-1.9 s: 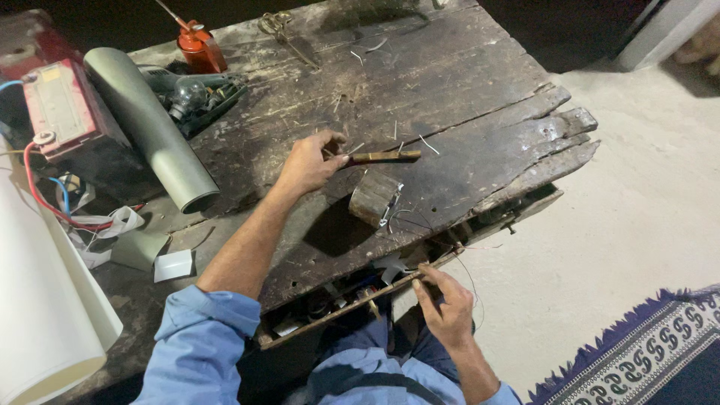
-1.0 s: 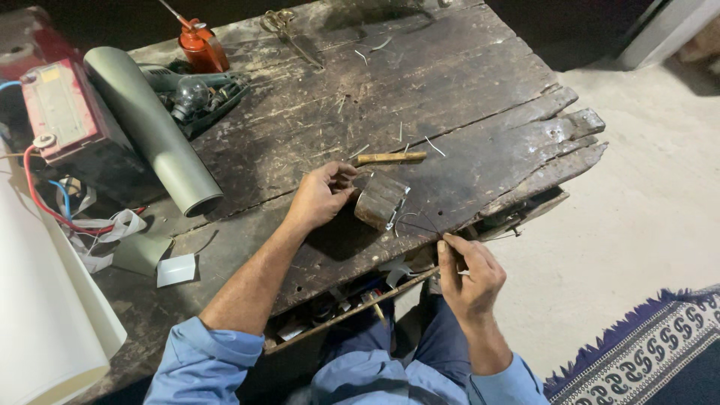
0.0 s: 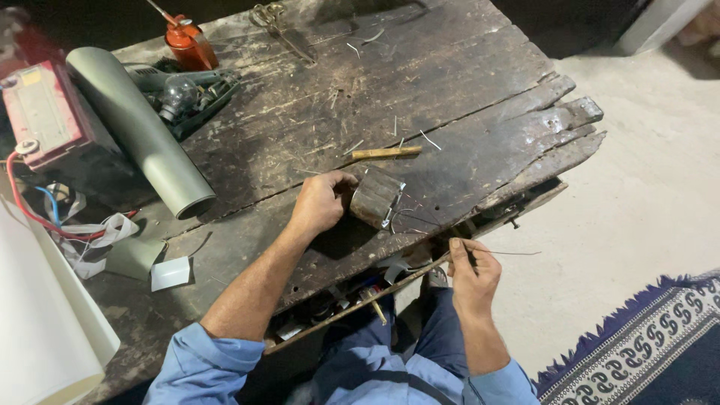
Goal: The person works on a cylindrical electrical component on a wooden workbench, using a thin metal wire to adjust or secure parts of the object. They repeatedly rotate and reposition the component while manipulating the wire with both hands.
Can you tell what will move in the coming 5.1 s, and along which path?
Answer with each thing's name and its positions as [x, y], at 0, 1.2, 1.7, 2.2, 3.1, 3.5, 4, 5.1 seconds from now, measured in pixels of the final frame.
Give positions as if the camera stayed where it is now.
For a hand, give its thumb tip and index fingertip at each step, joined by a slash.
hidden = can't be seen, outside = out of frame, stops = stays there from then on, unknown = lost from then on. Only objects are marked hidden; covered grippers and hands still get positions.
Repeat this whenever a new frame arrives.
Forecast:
cylindrical metal motor stator: [377, 199] [378, 198] [377, 198] [382, 200] [379, 201] [386, 207] stops
thin metal wire: [486, 251] [470, 249] [492, 246] [488, 227] [435, 291] [462, 294] [479, 244] [439, 293]
left hand: [347, 194]/[353, 182] [350, 202]/[360, 176] [340, 206]/[360, 177] [346, 215]/[351, 183] [340, 214]/[346, 199] [342, 210]/[359, 199] [357, 211]/[365, 202] [342, 216]/[358, 208]
right hand: [456, 241]/[453, 240] [438, 244]/[434, 229] [436, 251]/[443, 239] [412, 224]/[407, 196] [400, 215]/[399, 200] [410, 238]/[410, 212] [418, 234]/[413, 217] [415, 236]/[411, 224]

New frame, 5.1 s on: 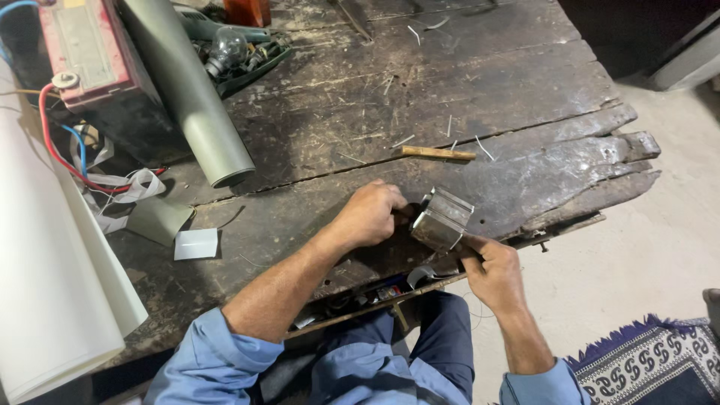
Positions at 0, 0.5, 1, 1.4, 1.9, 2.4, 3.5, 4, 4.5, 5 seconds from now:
cylindrical metal motor stator: [442, 219] [442, 227] [442, 227] [446, 226] [465, 227] [452, 222] stops
thin metal wire: [480, 314] [482, 308] [485, 312] [505, 314] [534, 318] [550, 336] [502, 296] [533, 308] [475, 261] [474, 245]
left hand: [389, 215]/[406, 209] [369, 230]/[371, 217] [402, 228]/[401, 214] [420, 200]/[425, 169] [450, 258]/[473, 219] [467, 303]/[490, 275] [489, 293]/[505, 271] [507, 292]/[496, 284] [492, 284]/[492, 279] [448, 274]/[452, 267]
right hand: [462, 249]/[460, 236] [479, 249]/[468, 234] [470, 254]/[460, 236] [463, 251]/[460, 231] [467, 257]/[468, 233] [473, 269]/[468, 242] [508, 315]/[496, 304] [588, 349]/[581, 345] [484, 247]/[482, 250] [486, 240]/[483, 245]

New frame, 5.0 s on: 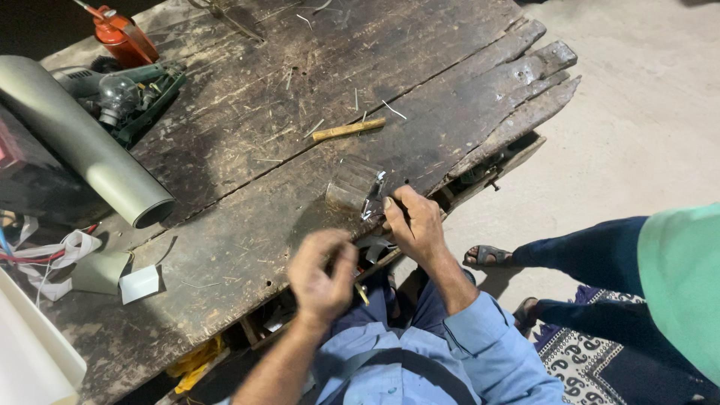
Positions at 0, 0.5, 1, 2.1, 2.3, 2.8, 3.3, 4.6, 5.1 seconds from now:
thin metal wire: [380, 208] [378, 204] [380, 201] [376, 206] [375, 207] [370, 224] [384, 217] [385, 208] [383, 198]
left hand: [348, 243]/[348, 236] [320, 169]/[321, 157] [333, 163]/[347, 156] [328, 142]/[351, 145] [316, 140]/[342, 147] [325, 173]/[328, 151] [335, 173]/[338, 166] [321, 191]/[335, 171] [325, 192]/[335, 170]
right hand: [388, 199]/[391, 205] [384, 199]/[399, 203] [389, 189]/[402, 197] [381, 207]/[386, 181] [377, 216]/[385, 185] [370, 235]/[383, 225] [393, 226]/[401, 231] [393, 220]/[406, 218] [406, 207]/[393, 188]

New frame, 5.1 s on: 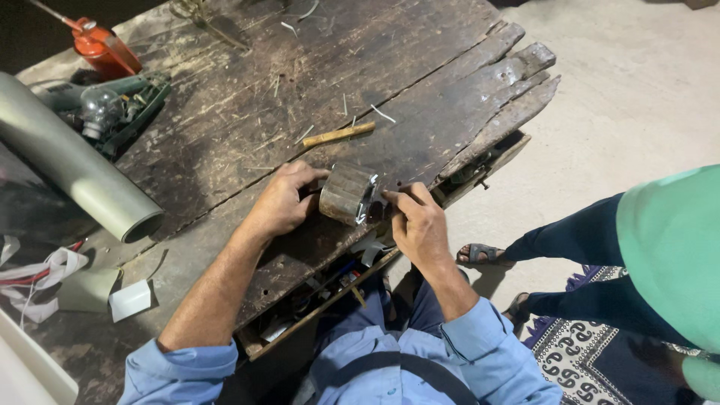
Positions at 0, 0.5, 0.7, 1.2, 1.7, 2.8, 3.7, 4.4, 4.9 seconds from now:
thin metal wire: [377, 201] [385, 208] [381, 207] [412, 249] [405, 245] [383, 251] [374, 245] [381, 244] [393, 201]
left hand: [318, 198]/[328, 175] [330, 192]/[331, 173] [320, 199]/[327, 176] [318, 216]/[317, 193] [310, 214]/[311, 193] [303, 216]/[309, 200] [302, 205]/[308, 195] [310, 204]/[320, 183] [331, 192]/[326, 187]
right hand: [400, 209]/[386, 191] [408, 221]/[405, 215] [395, 216]/[394, 206] [387, 199]/[380, 187] [388, 197]/[399, 195] [378, 197]/[371, 183] [371, 191]/[372, 178] [388, 200]/[379, 191] [401, 204]/[401, 196]

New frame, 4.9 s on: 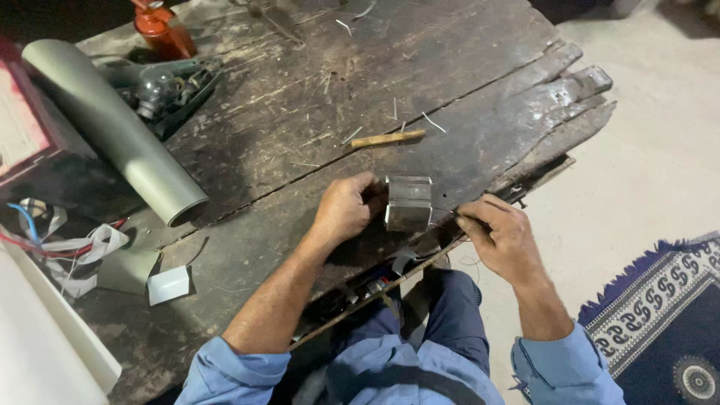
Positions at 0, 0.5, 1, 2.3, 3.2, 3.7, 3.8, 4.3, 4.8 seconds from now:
thin metal wire: [452, 215] [449, 209] [505, 236] [432, 265] [480, 266] [459, 251] [458, 248] [466, 272] [445, 260]
left hand: [385, 198]/[379, 192] [384, 205]/[385, 196] [384, 202]/[384, 196] [355, 197]/[359, 191] [359, 207]/[371, 191] [378, 209]/[383, 189] [380, 208]/[384, 188] [365, 211]/[364, 194] [350, 229]/[349, 222]
right hand: [460, 218]/[461, 210] [460, 215]/[455, 208] [516, 221]/[507, 212] [441, 224]/[443, 223] [503, 252]/[506, 260] [450, 216]/[449, 199] [444, 210]/[443, 198] [446, 208]/[446, 197] [422, 203]/[423, 188]

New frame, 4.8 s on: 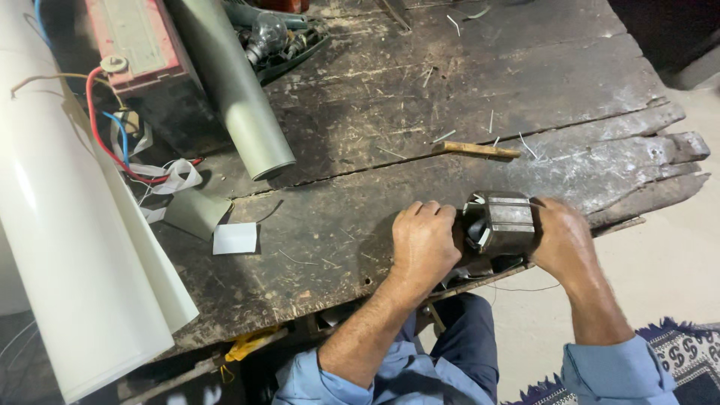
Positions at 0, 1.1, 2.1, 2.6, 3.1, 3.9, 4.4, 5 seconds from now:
cylindrical metal motor stator: [499, 223] [502, 226] [509, 228] [510, 227] [511, 231] [532, 234] [518, 229] [530, 234]
thin metal wire: [526, 289] [526, 312] [547, 329] [540, 317] [527, 266] [585, 319] [526, 262] [547, 264]
left hand: [444, 233]/[446, 226] [443, 218]/[448, 212] [445, 239]/[456, 225] [445, 242]/[456, 228] [451, 228]/[470, 217] [531, 268]/[499, 202] stops
right hand: [516, 226]/[521, 211] [523, 233]/[522, 214] [539, 254]/[541, 238] [531, 259]/[534, 249] [536, 273]/[532, 265] [534, 281]/[546, 266] [535, 277]/[532, 243] [566, 285]/[558, 268]

